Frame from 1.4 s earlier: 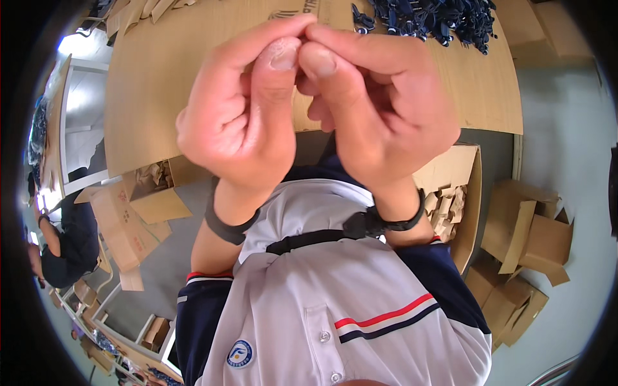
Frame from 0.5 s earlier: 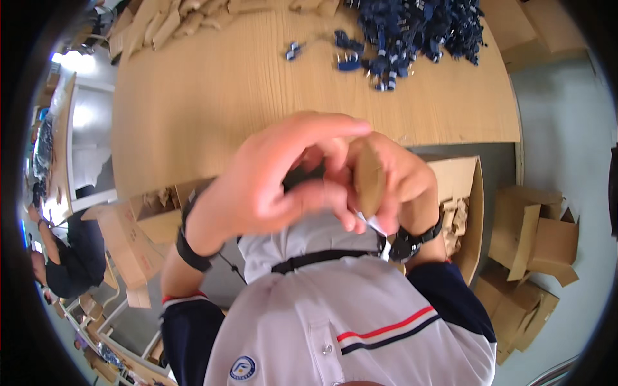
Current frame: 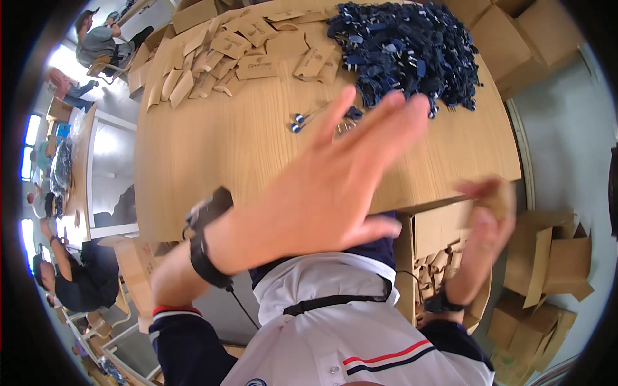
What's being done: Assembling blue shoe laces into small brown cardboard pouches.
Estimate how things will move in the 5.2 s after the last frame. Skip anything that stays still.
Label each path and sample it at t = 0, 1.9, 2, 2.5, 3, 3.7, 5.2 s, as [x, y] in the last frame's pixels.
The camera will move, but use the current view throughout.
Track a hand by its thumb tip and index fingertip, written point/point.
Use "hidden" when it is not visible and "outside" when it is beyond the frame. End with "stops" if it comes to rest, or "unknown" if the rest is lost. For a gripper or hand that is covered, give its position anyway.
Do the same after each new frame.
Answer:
small brown cardboard pouch: hidden [295, 110] [283, 118] [270, 132] [244, 162] [264, 113] [308, 230]
bundled dark blue cord: hidden hidden hidden [380, 107] [376, 135] [368, 139] [328, 175]
left hand: [399, 218]/[429, 116] [329, 82]/[336, 60] [314, 85]/[325, 65] [288, 163]/[298, 116] [386, 154]/[395, 136] [251, 135]/[263, 112] [344, 233]/[340, 208]
right hand: [478, 206]/[484, 177] [428, 155]/[428, 150] [412, 155]/[412, 150] [383, 95]/[377, 75] [497, 115]/[469, 61] [369, 145]/[367, 108] [354, 200]/[338, 130]

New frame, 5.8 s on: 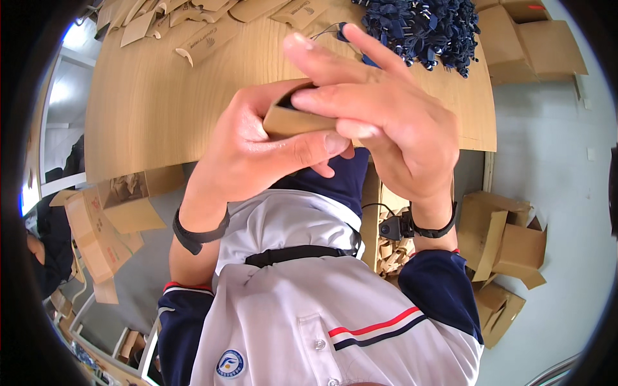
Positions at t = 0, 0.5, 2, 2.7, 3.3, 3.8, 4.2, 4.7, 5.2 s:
small brown cardboard pouch: [297, 116] [289, 124] [368, 85] [363, 103] [386, 89] [361, 122] [362, 52] [364, 55] [374, 174]
left hand: [339, 135]/[346, 109] [313, 138]/[316, 128] [314, 76]/[330, 56] [347, 76]/[340, 54] [353, 121]/[382, 85] [324, 136]/[382, 75] [375, 77]/[379, 67] [335, 52]/[348, 34] [355, 157]/[365, 160]
right hand: [326, 126]/[309, 89] [315, 127]/[296, 104] [374, 54]/[313, 65] [307, 112]/[329, 73] [351, 93]/[342, 57] [386, 93]/[378, 80] [382, 85]/[388, 76] [374, 74]/[385, 58] [340, 177]/[340, 153]

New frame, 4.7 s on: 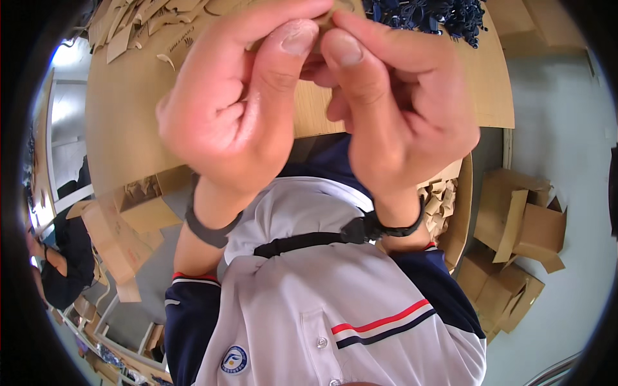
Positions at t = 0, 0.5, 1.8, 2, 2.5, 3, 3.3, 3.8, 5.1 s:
small brown cardboard pouch: [323, 26] [368, 166] [430, 119] [450, 130] hidden hidden hidden hidden hidden
small brown cardboard pouch: [180, 48] [180, 48] [180, 48] [180, 48] [180, 48] [180, 48] [180, 48] [180, 48] [201, 45]
bundled dark blue cord: [342, 10] [342, 10] [342, 10] [342, 10] [342, 10] [346, 14] [316, 12] [300, 22] hidden
left hand: [288, 30]/[308, 6] [341, 148]/[358, 149] [421, 134]/[430, 95] [427, 140]/[435, 88] [349, 127]/[357, 83] [336, 20]/[363, 4] [313, 20]/outside [297, 46]/outside [209, 64]/[207, 39]
right hand: [347, 48]/[358, 27] [333, 170]/[331, 143] [460, 128]/[456, 119] [500, 176]/[495, 170] [450, 180]/[448, 177] [418, 95]/[419, 86] [326, 35]/[336, 19] [422, 18]/outside unknown

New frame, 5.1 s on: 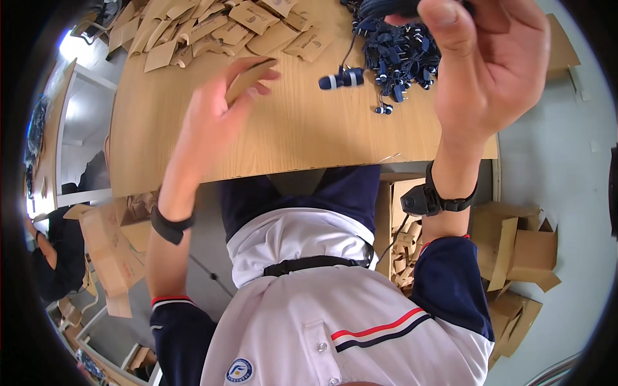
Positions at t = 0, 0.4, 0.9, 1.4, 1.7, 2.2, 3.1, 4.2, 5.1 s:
small brown cardboard pouch: [248, 79] [322, 111] [302, 125] [285, 144] [283, 124] [329, 89] [336, 115] [379, 125] [353, 99]
bundled dark blue cord: [396, 8] outside [299, 104] hidden hidden hidden hidden hidden hidden
left hand: [253, 98]/[251, 75] [348, 124]/[339, 101] [340, 137]/[339, 121] [315, 156]/[313, 148] [290, 132]/[307, 122] [297, 72]/[297, 58] [301, 102]/[299, 100] [352, 147]/[352, 97] [350, 111]/[359, 99]

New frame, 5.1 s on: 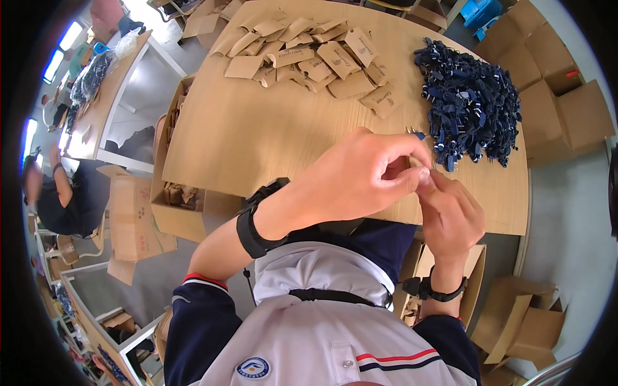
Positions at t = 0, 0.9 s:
small brown cardboard pouch: [416, 164] [410, 215]
left hand: [412, 175]/[421, 166] [404, 203]/[411, 205]
right hand: [422, 181]/[425, 179] [386, 215]/[396, 187]

